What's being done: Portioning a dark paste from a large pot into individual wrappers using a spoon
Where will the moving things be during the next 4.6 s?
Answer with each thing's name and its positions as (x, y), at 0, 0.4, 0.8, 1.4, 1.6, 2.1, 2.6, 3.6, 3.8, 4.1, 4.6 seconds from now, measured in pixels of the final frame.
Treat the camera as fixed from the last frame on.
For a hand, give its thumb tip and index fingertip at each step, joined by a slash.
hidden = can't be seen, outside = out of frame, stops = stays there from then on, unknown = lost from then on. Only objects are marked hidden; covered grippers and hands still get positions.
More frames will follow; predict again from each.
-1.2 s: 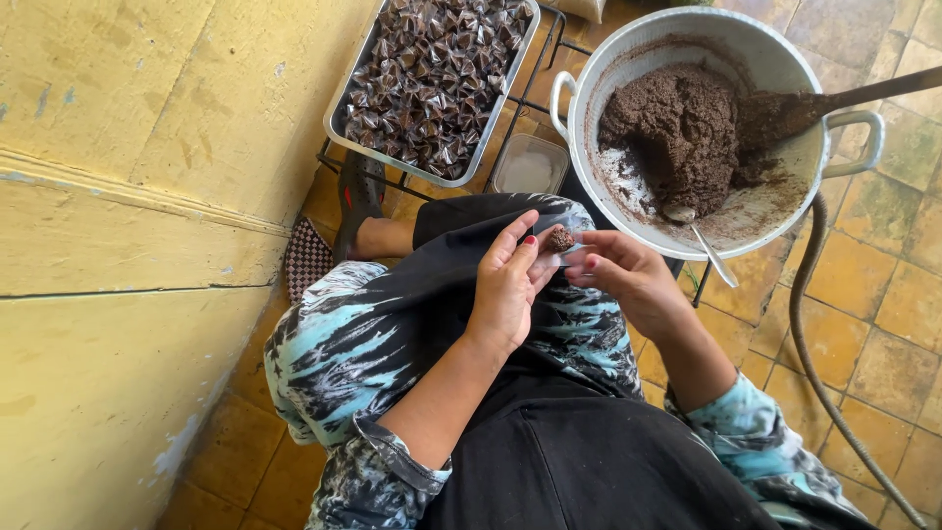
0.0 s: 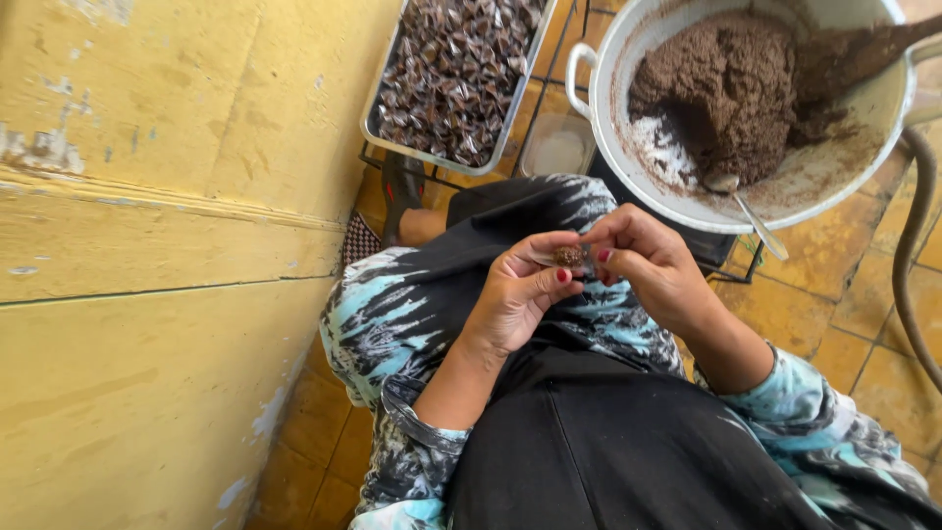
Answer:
dark paste portion in clear plastic wrapper: (571, 258) (558, 234) (559, 233) (583, 254) (591, 265) (591, 282) (566, 253) (563, 275) (560, 262) (550, 253) (553, 259)
left hand: (568, 272)/(572, 238) (563, 246)/(565, 218) (554, 240)/(558, 212) (561, 260)/(575, 236) (569, 271)/(584, 245) (583, 287)/(592, 257) (560, 264)/(561, 234) (550, 260)/(556, 255) (540, 254)/(545, 246) (534, 251)/(537, 235) (536, 260)/(538, 247)
right hand: (602, 256)/(591, 237) (592, 262)/(592, 249) (590, 244)/(592, 241) (606, 256)/(599, 202) (615, 269)/(579, 209) (616, 286)/(551, 211) (572, 276)/(585, 254) (576, 253)/(572, 257) (578, 257)/(580, 237) (567, 265)/(564, 237) (565, 266)/(566, 238)

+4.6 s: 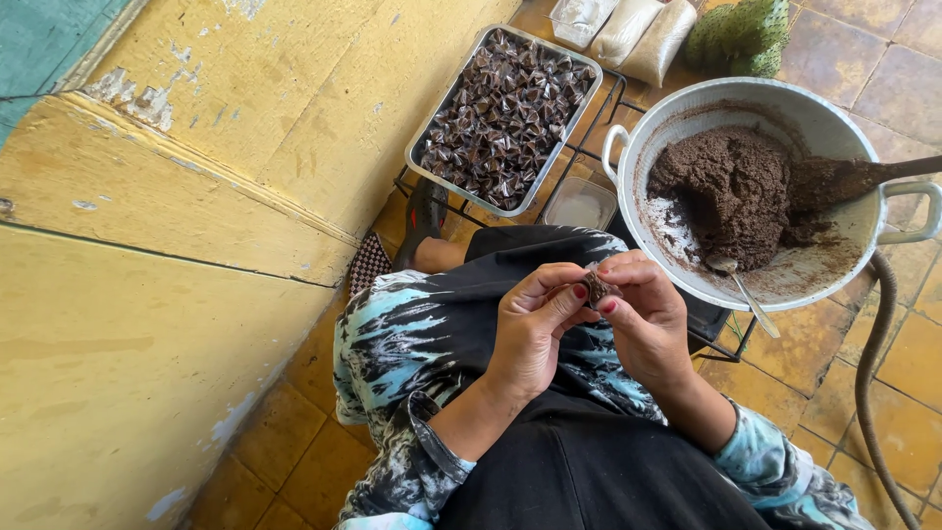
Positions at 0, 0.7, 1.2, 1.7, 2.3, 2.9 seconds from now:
left hand: (583, 286)/(586, 275) (591, 296)/(595, 282) (593, 297)/(597, 287) (591, 292)/(590, 270) (599, 299)/(599, 281) (587, 287)/(569, 259)
right hand: (605, 297)/(608, 274) (613, 301)/(612, 284) (641, 296)/(617, 284) (624, 282)/(618, 279) (615, 299)/(616, 292) (617, 283)/(608, 287)

